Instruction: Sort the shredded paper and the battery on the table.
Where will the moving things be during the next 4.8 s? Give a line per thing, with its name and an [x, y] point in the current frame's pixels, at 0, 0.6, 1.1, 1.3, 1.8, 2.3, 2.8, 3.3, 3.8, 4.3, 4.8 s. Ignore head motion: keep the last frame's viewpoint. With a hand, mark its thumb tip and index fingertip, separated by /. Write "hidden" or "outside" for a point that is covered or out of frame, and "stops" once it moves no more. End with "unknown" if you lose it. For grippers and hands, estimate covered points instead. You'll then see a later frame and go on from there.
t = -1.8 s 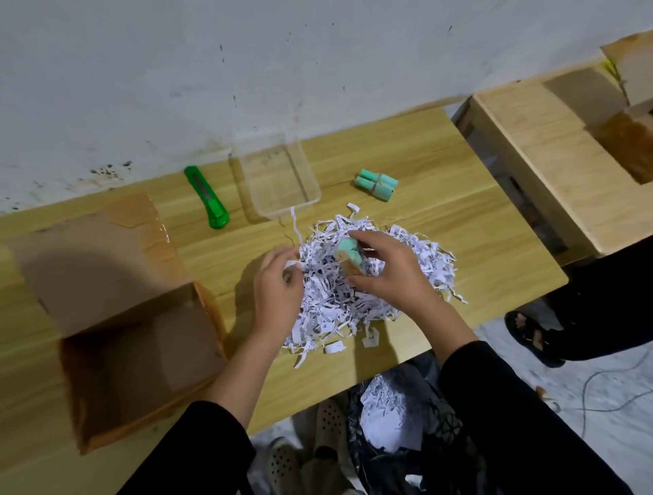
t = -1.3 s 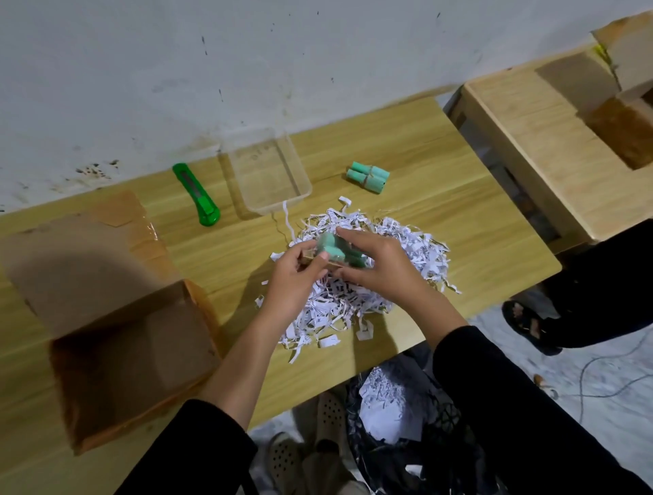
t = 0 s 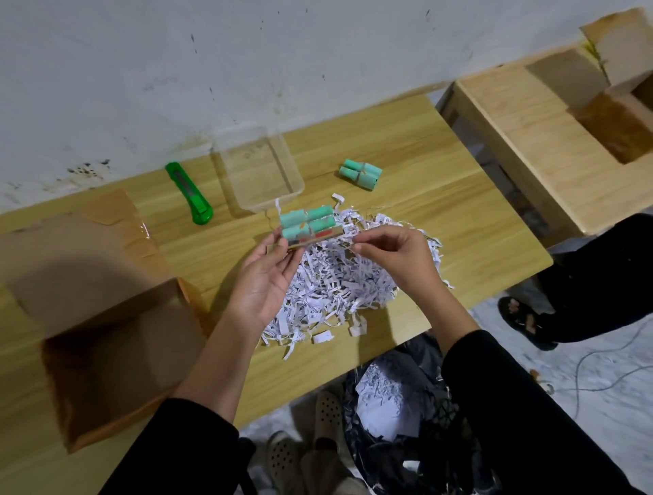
green battery pack with cardboard strip: [309, 227] [316, 230] [355, 220] [393, 196] [400, 177] stops
pile of white shredded paper: [335, 281] [335, 281] [335, 281] [335, 281] [335, 281] [338, 283] [331, 294] [330, 289] [318, 254] [322, 275] [335, 268]
left hand: [289, 244]/[287, 228] [293, 244]/[294, 230] [319, 220]/[320, 208] [301, 231]/[291, 211] [309, 245]/[297, 230] [325, 245]/[317, 227] [306, 256]/[303, 243] [326, 361]/[284, 276] [317, 297]/[290, 242] [282, 324]/[293, 281] [296, 287]/[311, 262]
right hand: [354, 248]/[354, 238] [347, 235]/[352, 218] [351, 235]/[354, 198] [386, 208]/[396, 178] [392, 181]/[412, 164] [369, 231]/[370, 220] [340, 243]/[337, 233] [365, 359]/[344, 259] [337, 306]/[308, 223] [349, 291]/[324, 255] [368, 284]/[351, 255]

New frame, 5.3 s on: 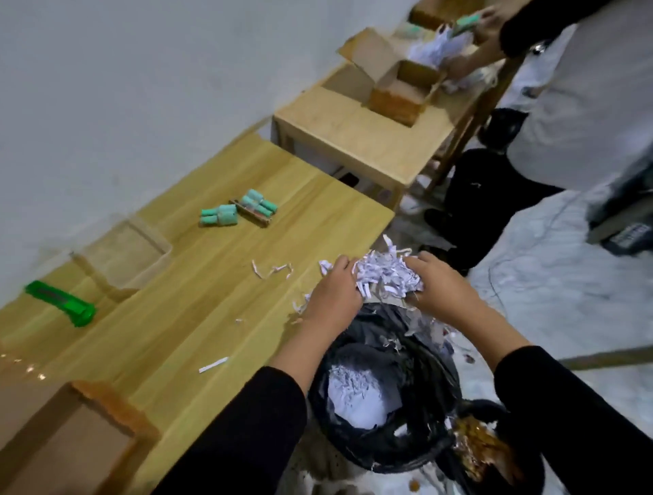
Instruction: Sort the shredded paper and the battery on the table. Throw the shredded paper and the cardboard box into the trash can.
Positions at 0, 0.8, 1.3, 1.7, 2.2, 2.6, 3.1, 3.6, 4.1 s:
pile of white shredded paper: [383, 275] [391, 381] [358, 397] stops
few white paper scraps: [271, 269] [271, 269] [271, 269] [271, 269] [205, 305] [203, 320] [208, 351] [266, 360] [390, 347]
left hand: [343, 283]/[350, 270] [420, 355]/[413, 335] [327, 302]/[317, 284] [217, 384]/[174, 369] [214, 394]/[161, 378] [216, 402]/[165, 380] [215, 401]/[164, 379] [221, 378]/[178, 367] [276, 336]/[245, 317]
right hand: [399, 294]/[395, 261] [436, 376]/[440, 343] [363, 299]/[366, 269] [278, 297]/[288, 259] [221, 350]/[224, 307] [208, 370]/[219, 303] [184, 344]/[177, 325] [264, 352]/[248, 348] [399, 335]/[397, 332]

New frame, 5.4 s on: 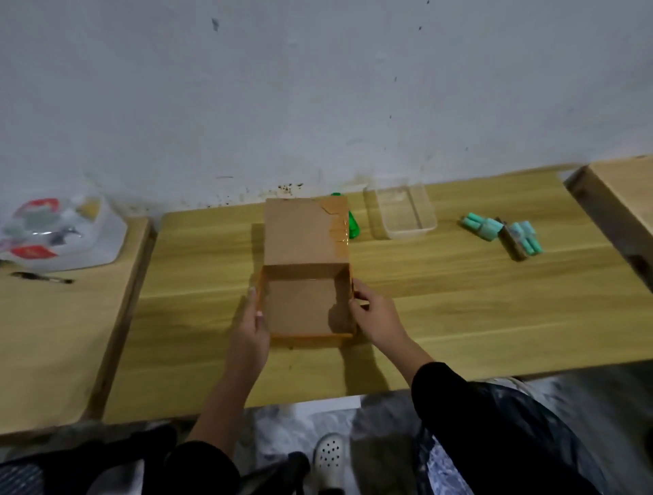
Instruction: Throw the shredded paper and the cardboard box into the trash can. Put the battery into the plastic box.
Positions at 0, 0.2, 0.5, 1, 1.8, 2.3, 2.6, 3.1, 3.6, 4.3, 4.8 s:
green battery pack with cardboard strip: [521, 240] [521, 240] [521, 240] [521, 240] [521, 240] [521, 240] [521, 240] [486, 215] [483, 223] [412, 189] [405, 197]
green battery bundle: [483, 227] [483, 227] [483, 227] [483, 227] [483, 227] [483, 227] [483, 227] [473, 224] [468, 225] [396, 192] [390, 202]
open brown cardboard box: [306, 289] [368, 272] [585, 339] outside [541, 494] hidden hidden hidden hidden hidden hidden
left hand: [259, 312]/[252, 290] [325, 280]/[320, 254] [528, 328]/[528, 296] [576, 478]/[574, 448] [591, 338]/[581, 315] [395, 207]/[373, 191] [396, 208]/[374, 195] [399, 207]/[380, 192] [396, 208]/[380, 192] [393, 217]/[378, 194] [393, 224]/[378, 200]
right hand: [354, 300]/[348, 279] [422, 286]/[423, 262] outside outside outside [512, 242]/[543, 224] [478, 230]/[526, 216] [463, 226]/[480, 203] [460, 227]/[475, 216] [390, 194]/[405, 184] [386, 201]/[401, 186]

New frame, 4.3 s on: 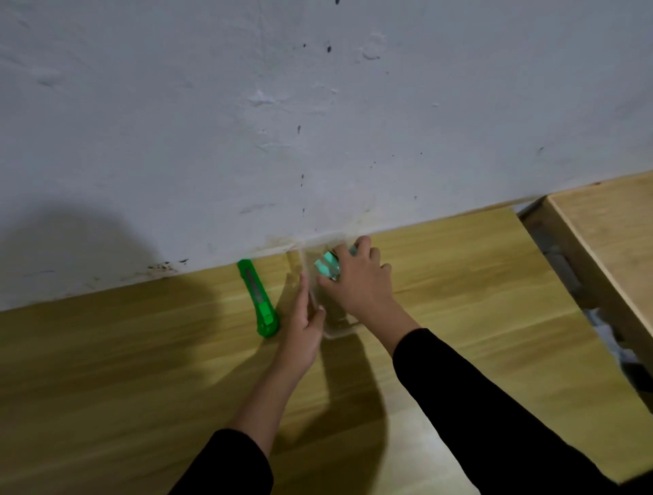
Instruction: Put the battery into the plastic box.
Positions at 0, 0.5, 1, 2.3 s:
green battery pack with cardboard strip: [350, 252] [342, 259] [336, 264] [341, 263]
green battery bundle: [328, 265] [320, 275] [326, 286] [319, 277]
right hand: [318, 274]/[339, 251] [315, 276]/[335, 249] [326, 293]/[339, 251] [335, 292]/[338, 266]

